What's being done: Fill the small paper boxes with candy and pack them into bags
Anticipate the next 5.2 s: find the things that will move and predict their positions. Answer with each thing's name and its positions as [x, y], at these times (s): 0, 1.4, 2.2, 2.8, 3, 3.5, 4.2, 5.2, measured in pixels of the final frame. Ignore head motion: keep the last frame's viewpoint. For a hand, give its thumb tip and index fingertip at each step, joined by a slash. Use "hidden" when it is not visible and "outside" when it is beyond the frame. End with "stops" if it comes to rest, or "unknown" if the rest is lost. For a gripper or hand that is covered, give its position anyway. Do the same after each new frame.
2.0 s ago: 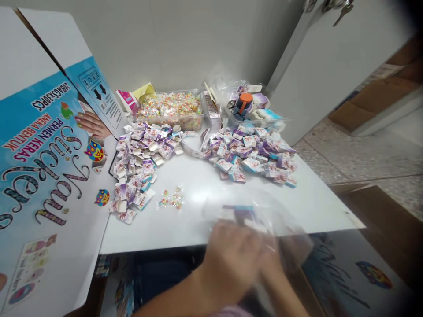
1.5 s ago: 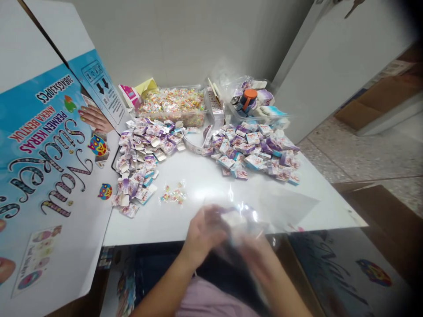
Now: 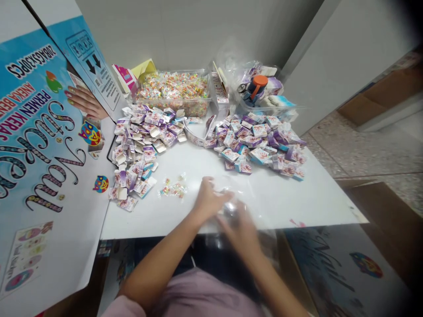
clear plastic bag: [241, 211] [235, 211] [239, 212] [238, 209] [237, 210] [232, 206] stops
small blue-edged paper box: hidden [214, 187] [213, 186] [211, 182] stops
left hand: [231, 192]/[214, 180] [209, 218]/[201, 200] [200, 214]/[201, 202] [200, 214]/[202, 205] [200, 214]/[202, 205] [199, 198]/[195, 191] [215, 130]/[208, 125] [231, 149]/[225, 146]
right hand: [220, 216]/[231, 198] [217, 199]/[229, 182] [213, 199]/[228, 180] [213, 192]/[226, 177] [212, 189]/[232, 180] [234, 238]/[231, 223] [274, 159]/[289, 157] [271, 161]/[286, 153]

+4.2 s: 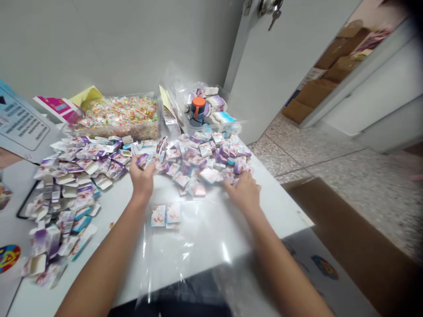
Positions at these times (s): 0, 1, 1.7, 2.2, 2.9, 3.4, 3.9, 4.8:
clear plastic bag: [188, 249] [188, 249] [188, 249] [188, 249] [188, 249] [188, 249] [188, 240] [191, 243]
bunch of blue and purple paper boxes: hidden hidden [172, 174] [175, 295] [178, 308] [174, 281] [171, 261] [187, 251]
bunch of purple paper boxes: hidden hidden [254, 180] [247, 188] [261, 245] [197, 293] [197, 264] [202, 251]
left hand: [154, 162]/[147, 158] [180, 176]/[174, 174] [183, 179]/[176, 170] [172, 300]/[179, 278] [192, 311]/[188, 287] [175, 282]/[174, 262] [174, 278]/[166, 241] [187, 260]/[185, 234]
right hand: [223, 179]/[238, 173] [220, 183]/[233, 171] [251, 180]/[248, 170] [246, 194]/[245, 177] [251, 254]/[254, 231] [195, 303]/[197, 260] [196, 272]/[201, 236] [204, 257]/[206, 235]

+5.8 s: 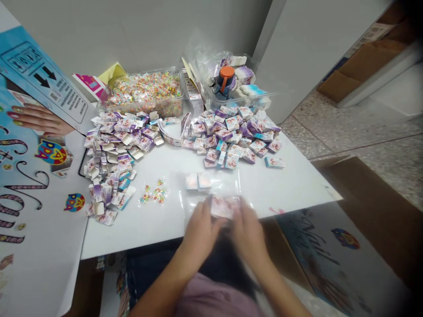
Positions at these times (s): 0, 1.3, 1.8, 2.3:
bunch of blue and purple paper boxes: [219, 207] [215, 188] [214, 183] [213, 178]
bunch of purple paper boxes: [232, 207] [229, 190] [229, 188] [226, 180]
left hand: [223, 218]/[213, 198] [220, 216]/[213, 202] [226, 211]/[226, 194] [222, 208]/[224, 195]
right hand: [237, 211]/[238, 197] [231, 204]/[236, 188] [231, 199]/[232, 184] [224, 185]/[229, 173]

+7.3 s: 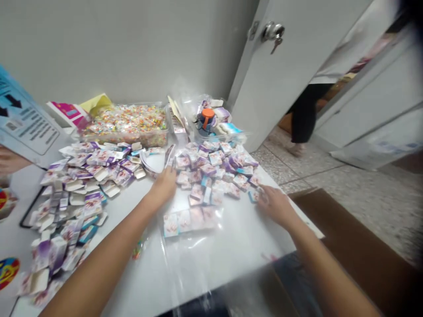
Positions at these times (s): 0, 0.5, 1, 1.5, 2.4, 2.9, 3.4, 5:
handful of purple and white paper boxes: hidden [174, 187] [180, 178] [184, 182] [196, 188] [200, 191] [157, 225] [127, 293]
handful of blue and white paper boxes: [255, 195] [265, 198] [243, 180] [253, 193] [238, 194] [245, 197] [267, 222] outside
left hand: [172, 182]/[177, 177] [175, 191]/[172, 183] [185, 174]/[182, 175] [185, 180]/[186, 175] [194, 190]/[197, 186] [209, 196]/[199, 182] [167, 218]/[168, 204] [134, 286]/[131, 276]
right hand: [261, 198]/[258, 186] [261, 202]/[261, 193] [248, 185]/[233, 178] [250, 197]/[247, 190] [232, 197]/[234, 185] [238, 198]/[240, 185] [256, 219]/[254, 210] outside

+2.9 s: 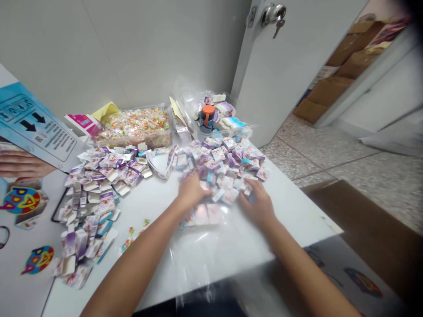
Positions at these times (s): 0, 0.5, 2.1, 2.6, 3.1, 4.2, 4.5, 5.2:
handful of purple and white paper boxes: [204, 187] [160, 217] [143, 269] outside outside [208, 282] [200, 287] [201, 271]
handful of blue and white paper boxes: [249, 191] [271, 216] outside [163, 301] hidden [226, 262] [219, 283] [223, 257]
left hand: [212, 191]/[202, 178] [168, 212]/[169, 199] [142, 272]/[140, 264] outside/[112, 294] outside/[124, 290] [204, 282]/[203, 260] [199, 292]/[192, 265] [200, 277]/[191, 259]
right hand: [242, 192]/[243, 180] [260, 212]/[258, 204] outside outside/[180, 279] unknown

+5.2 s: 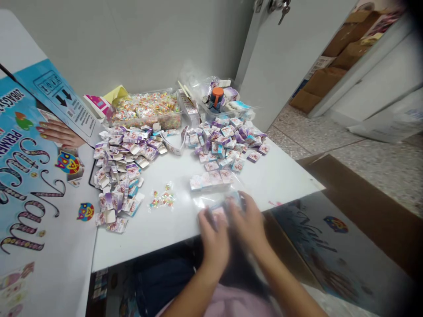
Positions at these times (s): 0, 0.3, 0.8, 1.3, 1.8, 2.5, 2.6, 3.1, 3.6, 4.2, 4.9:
handful of purple and white paper boxes: [217, 216] [211, 208] stops
handful of blue and white paper boxes: [235, 203] [232, 196] [233, 196] [237, 203] [242, 200] [244, 198] [245, 197] [243, 197] [242, 196] [241, 195] [242, 189]
left hand: [219, 214]/[209, 207] [215, 207]/[205, 199] [234, 225]/[241, 220] [249, 223]/[233, 200] [244, 210]/[237, 193] [244, 206]/[239, 189] [248, 207]/[241, 189] [246, 209]/[239, 198] [244, 207]/[237, 194] [245, 207]/[246, 212] [249, 206]/[251, 202]
right hand: [231, 202]/[238, 191] [231, 197]/[236, 188] [235, 197]/[237, 194] [249, 211]/[248, 203] [250, 214]/[249, 206] [251, 218]/[243, 212] [250, 219]/[243, 212] [249, 218]/[243, 212] [248, 216]/[242, 210] [248, 217]/[241, 209] [249, 218]/[245, 217]

